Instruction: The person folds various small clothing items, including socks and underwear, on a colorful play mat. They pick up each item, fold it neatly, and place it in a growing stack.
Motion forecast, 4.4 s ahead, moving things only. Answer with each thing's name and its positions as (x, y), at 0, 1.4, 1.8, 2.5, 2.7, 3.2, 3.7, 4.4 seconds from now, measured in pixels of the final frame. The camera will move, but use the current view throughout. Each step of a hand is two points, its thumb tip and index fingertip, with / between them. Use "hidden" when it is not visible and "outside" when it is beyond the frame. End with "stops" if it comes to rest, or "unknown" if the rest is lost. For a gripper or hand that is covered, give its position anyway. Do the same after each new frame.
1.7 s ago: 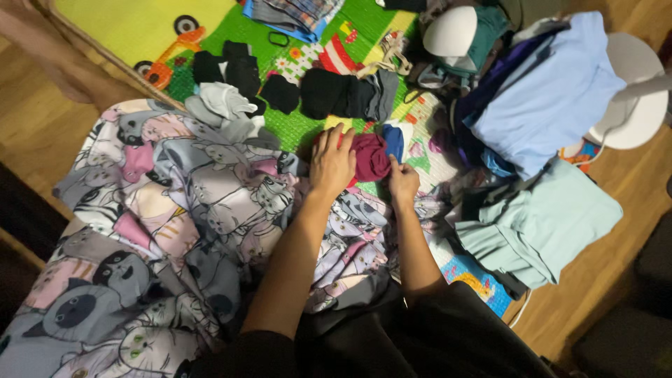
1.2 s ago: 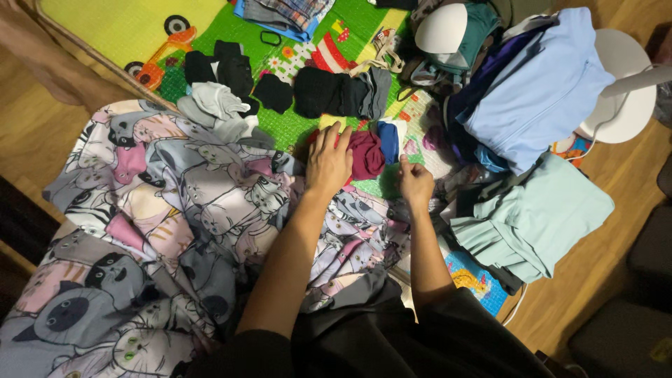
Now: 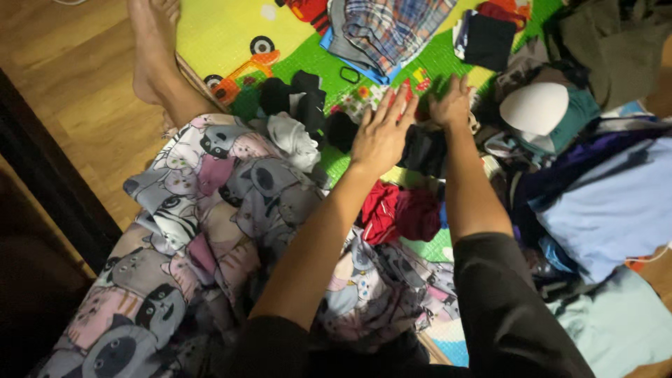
folded black underwear: (489, 42) (493, 55) (455, 64) (455, 67) (460, 79) (486, 199) (475, 271) (474, 267)
stack of maroon and white underwear: (504, 13) (501, 22) (455, 41) (450, 47) (456, 47) (512, 181) (513, 278) (513, 281)
left hand: (401, 127)/(414, 95) (415, 111)/(423, 72) (404, 129)/(410, 83) (403, 126)/(419, 94) (404, 133)/(419, 98) (465, 211)/(479, 165) (463, 289)/(482, 258) (450, 283)/(467, 255)
right hand: (429, 96)/(456, 73) (427, 80)/(465, 63) (428, 89)/(444, 92) (441, 82)/(448, 78) (449, 93)/(460, 80) (472, 221)/(501, 198) (464, 285)/(482, 271) (448, 277)/(471, 268)

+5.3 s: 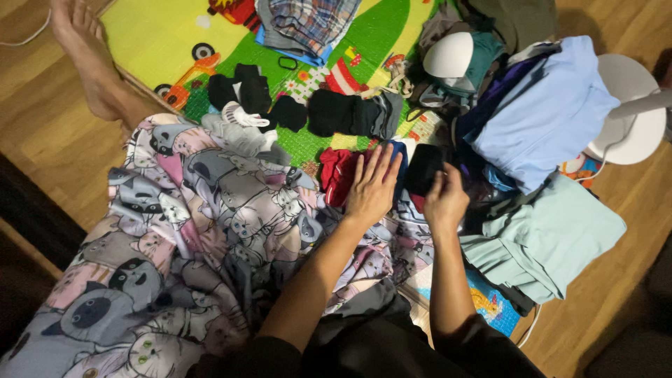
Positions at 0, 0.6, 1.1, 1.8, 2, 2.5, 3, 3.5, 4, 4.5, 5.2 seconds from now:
folded black underwear: (424, 169) (368, 168) (348, 168) stops
stack of maroon and white underwear: (418, 201) (418, 201) (426, 180) (427, 181) (426, 179) (422, 179) (423, 178) (429, 179) (422, 183) (423, 190) (423, 190)
left hand: (392, 180)/(398, 151) (355, 159)/(351, 132) (399, 178)/(402, 150) (399, 187)/(401, 155) (397, 189)/(399, 158) (392, 188)/(393, 156) (388, 184)/(386, 152) (385, 188)/(383, 155) (357, 178)/(344, 148) (315, 168)/(299, 135) (336, 166)/(325, 140)
right hand: (442, 172)/(445, 163) (382, 172)/(399, 156) (427, 186)/(432, 183) (418, 188)/(423, 182) (406, 195)/(424, 183) (409, 190)/(419, 180) (410, 189)/(420, 188) (418, 186)/(426, 182) (413, 186)/(422, 178) (345, 199)/(347, 170) (367, 191)/(356, 167)

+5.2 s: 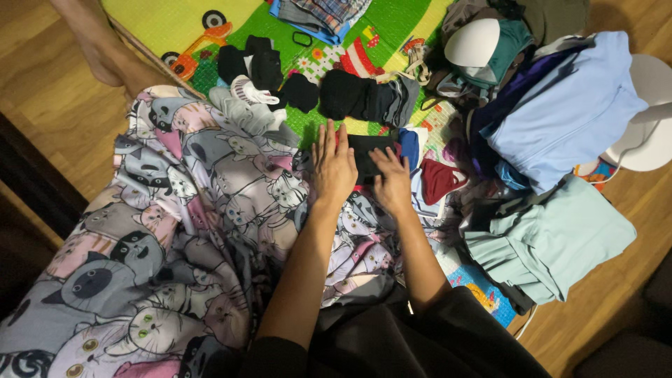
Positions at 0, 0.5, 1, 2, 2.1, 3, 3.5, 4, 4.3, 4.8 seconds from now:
folded black underwear: (369, 156) (376, 163) (383, 165) (438, 191) stops
red underwear with white trim: (339, 140) (339, 140) (339, 140) (347, 156) (345, 154) (378, 142) (375, 148) (389, 150) (394, 151) (393, 154)
left hand: (351, 150)/(342, 122) (356, 151)/(349, 125) (351, 148)/(345, 122) (337, 140)/(330, 105) (339, 145)/(331, 111) (378, 139)/(368, 126) (369, 151)/(377, 128) (353, 159)/(375, 149) (360, 141)/(366, 122) (367, 140)/(380, 133)
right hand: (380, 178)/(371, 152) (398, 173)/(395, 149) (400, 164)/(413, 157) (357, 190)/(345, 168) (352, 189)/(345, 170) (380, 159)/(382, 130) (392, 154)/(390, 139) (416, 150)/(428, 140) (426, 153)/(443, 131) (411, 147)/(423, 125)

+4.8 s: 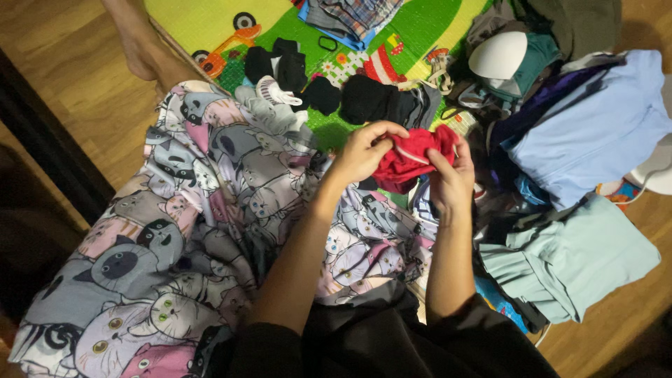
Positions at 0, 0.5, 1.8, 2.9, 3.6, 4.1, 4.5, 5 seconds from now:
red underwear with white trim: (416, 155) (421, 157) (456, 162) (418, 185) (422, 152) (411, 152) (398, 153) (386, 157)
left hand: (388, 141)/(402, 135) (402, 160)/(400, 135) (390, 146)/(385, 131) (357, 115)/(357, 112) (380, 117)/(372, 99) (357, 109)/(351, 100) (354, 117)/(344, 107) (363, 131)/(347, 114)
right hand: (432, 151)/(447, 129) (456, 142)/(455, 138) (540, 156)/(537, 156) (514, 152)/(503, 155) (501, 117)/(499, 118) (486, 117)/(490, 117) (455, 117)/(461, 118) (413, 150)/(417, 149)

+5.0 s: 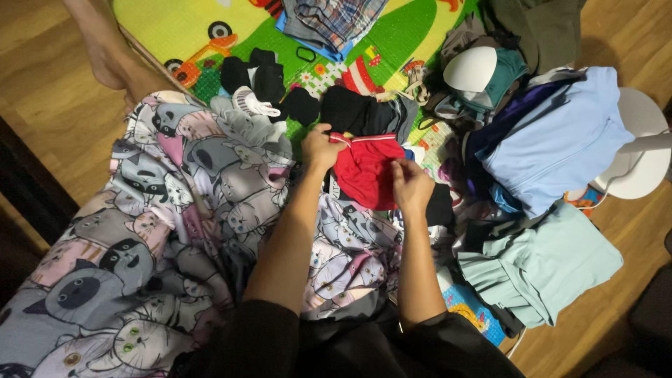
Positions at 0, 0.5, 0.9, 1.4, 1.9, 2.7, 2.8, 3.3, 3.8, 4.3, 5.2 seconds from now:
red underwear with white trim: (369, 170) (386, 175) (384, 175) (386, 168) (388, 172) (387, 167) (384, 166) (386, 162) (383, 163) (380, 163) (383, 172)
left hand: (346, 144)/(329, 127) (393, 139)/(383, 127) (399, 136)/(387, 128) (385, 172)/(393, 160) (389, 181)/(392, 165) (386, 183)/(383, 181) (383, 181)/(378, 180) (390, 186)/(384, 175) (387, 183)/(382, 169) (375, 173)/(374, 170) (384, 217)/(385, 206)
right hand: (395, 162)/(398, 161) (396, 174)/(401, 156) (387, 165)/(392, 174) (404, 172)/(420, 166) (395, 203)/(418, 180) (403, 201)/(420, 177) (397, 206)/(399, 185) (399, 180)/(401, 176) (394, 167)/(395, 163) (383, 187)/(385, 165) (410, 209)/(396, 180)

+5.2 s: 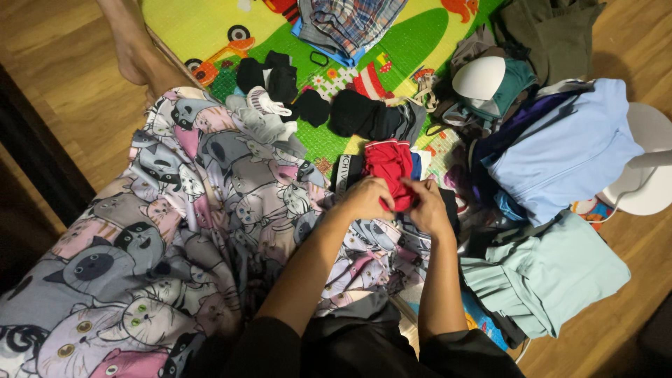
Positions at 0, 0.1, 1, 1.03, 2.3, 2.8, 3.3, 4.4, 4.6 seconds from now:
left hand: (388, 215)/(390, 205) (395, 211)/(391, 201) (384, 175)/(375, 174) (385, 179)/(374, 177) (382, 158)/(368, 136) (390, 169)/(386, 145) (394, 165)/(393, 150) (393, 149)/(392, 135) (393, 145)/(387, 132)
right hand: (414, 208)/(402, 179) (413, 213)/(402, 194) (394, 159)/(405, 156) (395, 160)/(405, 157) (406, 159)/(404, 155) (401, 169)/(402, 156) (407, 167)/(407, 159) (402, 156)/(401, 145) (402, 170)/(389, 148)

